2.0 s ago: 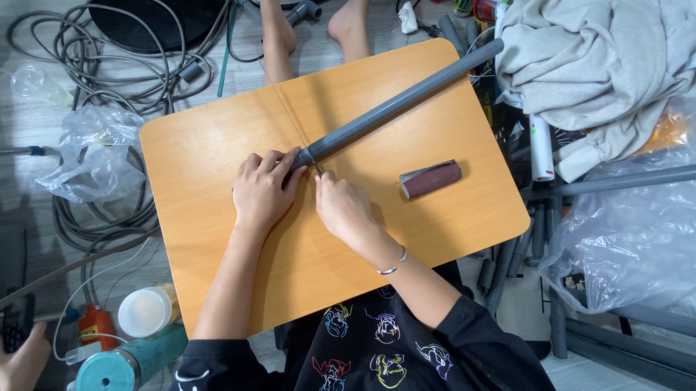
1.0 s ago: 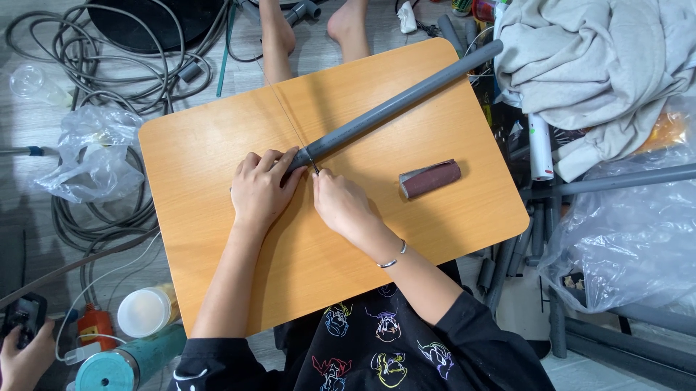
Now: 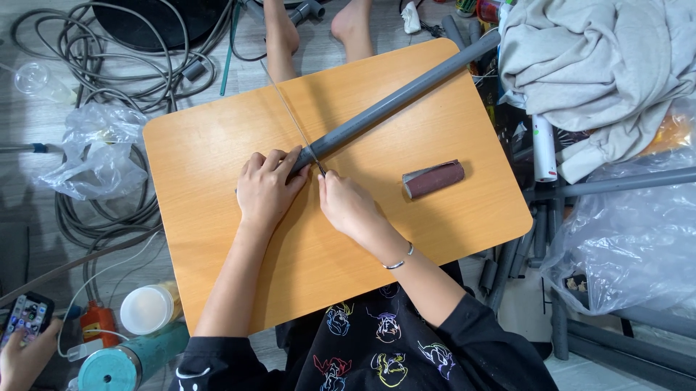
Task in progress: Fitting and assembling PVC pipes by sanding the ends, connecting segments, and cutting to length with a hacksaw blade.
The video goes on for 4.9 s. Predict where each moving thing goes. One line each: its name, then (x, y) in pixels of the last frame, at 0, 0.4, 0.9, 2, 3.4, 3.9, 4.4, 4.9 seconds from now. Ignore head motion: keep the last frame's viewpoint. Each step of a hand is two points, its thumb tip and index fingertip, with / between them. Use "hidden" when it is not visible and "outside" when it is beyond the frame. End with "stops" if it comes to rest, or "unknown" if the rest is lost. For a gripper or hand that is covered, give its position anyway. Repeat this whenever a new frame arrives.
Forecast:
hacksaw blade with black taped handle: (304, 139) (324, 171) (305, 138) (309, 149) (318, 166) (312, 151) (318, 165) (314, 158)
right hand: (321, 180)/(332, 196) (340, 211)/(351, 227) (320, 178)/(333, 194) (324, 191)/(332, 191) (342, 218)/(347, 207) (332, 199)/(339, 198) (337, 213)/(344, 212) (331, 206)/(341, 210)

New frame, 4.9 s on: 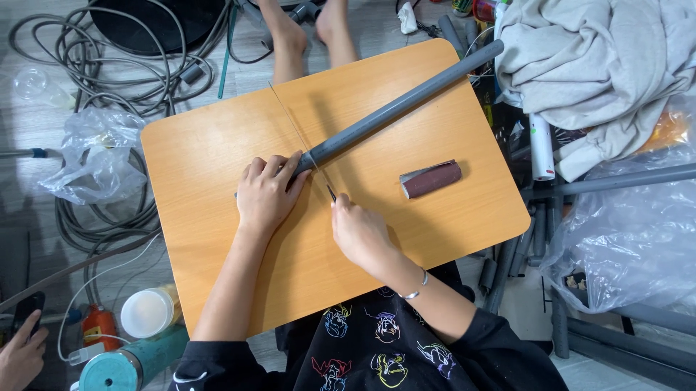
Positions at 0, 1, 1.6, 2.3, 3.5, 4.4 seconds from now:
long gray PVC pipe: (369, 123) (356, 115) (347, 112) stops
hacksaw blade with black taped handle: (313, 160) (307, 154) (320, 142) (320, 142) (306, 159) (311, 155)
left hand: (304, 167)/(298, 152) (299, 164)/(286, 150) (292, 163)/(279, 149) (291, 164)/(277, 151) (292, 165)/(276, 151) (358, 330)/(354, 306)
right hand: (331, 207)/(341, 211) (335, 208)/(336, 208) (344, 207)/(336, 184) (344, 207)/(339, 189) (342, 210)/(333, 191) (344, 211)/(339, 192)

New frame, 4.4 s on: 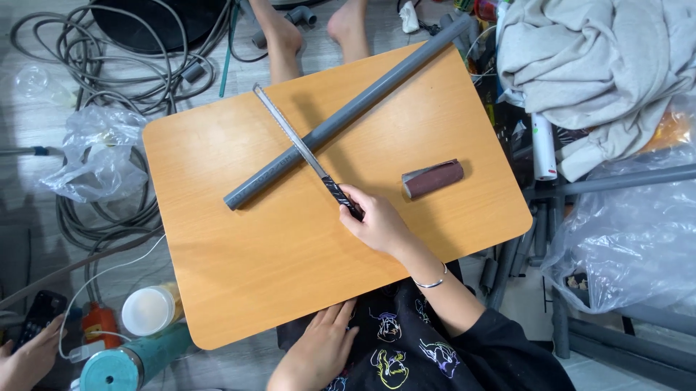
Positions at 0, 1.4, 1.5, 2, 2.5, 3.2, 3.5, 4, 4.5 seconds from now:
hacksaw blade with black taped handle: (308, 153) (304, 154) (304, 156) (303, 155) (299, 154) (292, 149) (283, 138) (312, 177) (289, 144)
right hand: (342, 211)/(337, 191) (340, 211)/(332, 190) (340, 212)/(332, 191) (339, 207)/(333, 194) (331, 204)/(327, 190) (319, 197)/(326, 196) (310, 179)/(315, 179) (338, 223)/(346, 227) (315, 189)/(323, 193)

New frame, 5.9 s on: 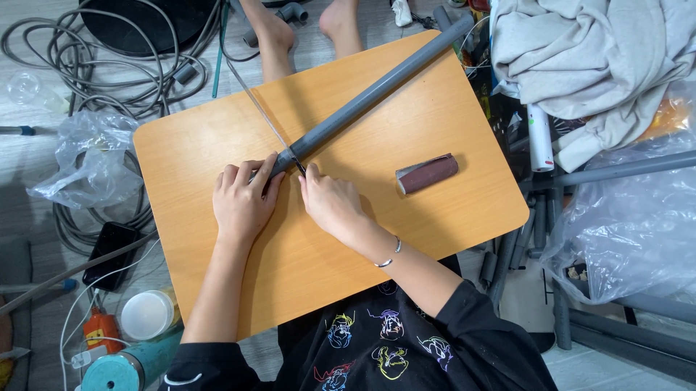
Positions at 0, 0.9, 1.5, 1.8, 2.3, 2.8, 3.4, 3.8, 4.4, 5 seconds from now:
hacksaw blade with black taped handle: (282, 139) (291, 154) (284, 143) (297, 162) (289, 150) (284, 148) (299, 169) (294, 156) (296, 158) (340, 131)
right hand: (302, 182)/(313, 173) (315, 198)/(328, 204) (308, 188)/(318, 195) (321, 209)/(333, 217) (309, 191)/(326, 203) (308, 190)/(324, 203) (319, 210)/(336, 223) (312, 203)/(321, 200) (321, 205)/(328, 200) (362, 184)/(361, 168)

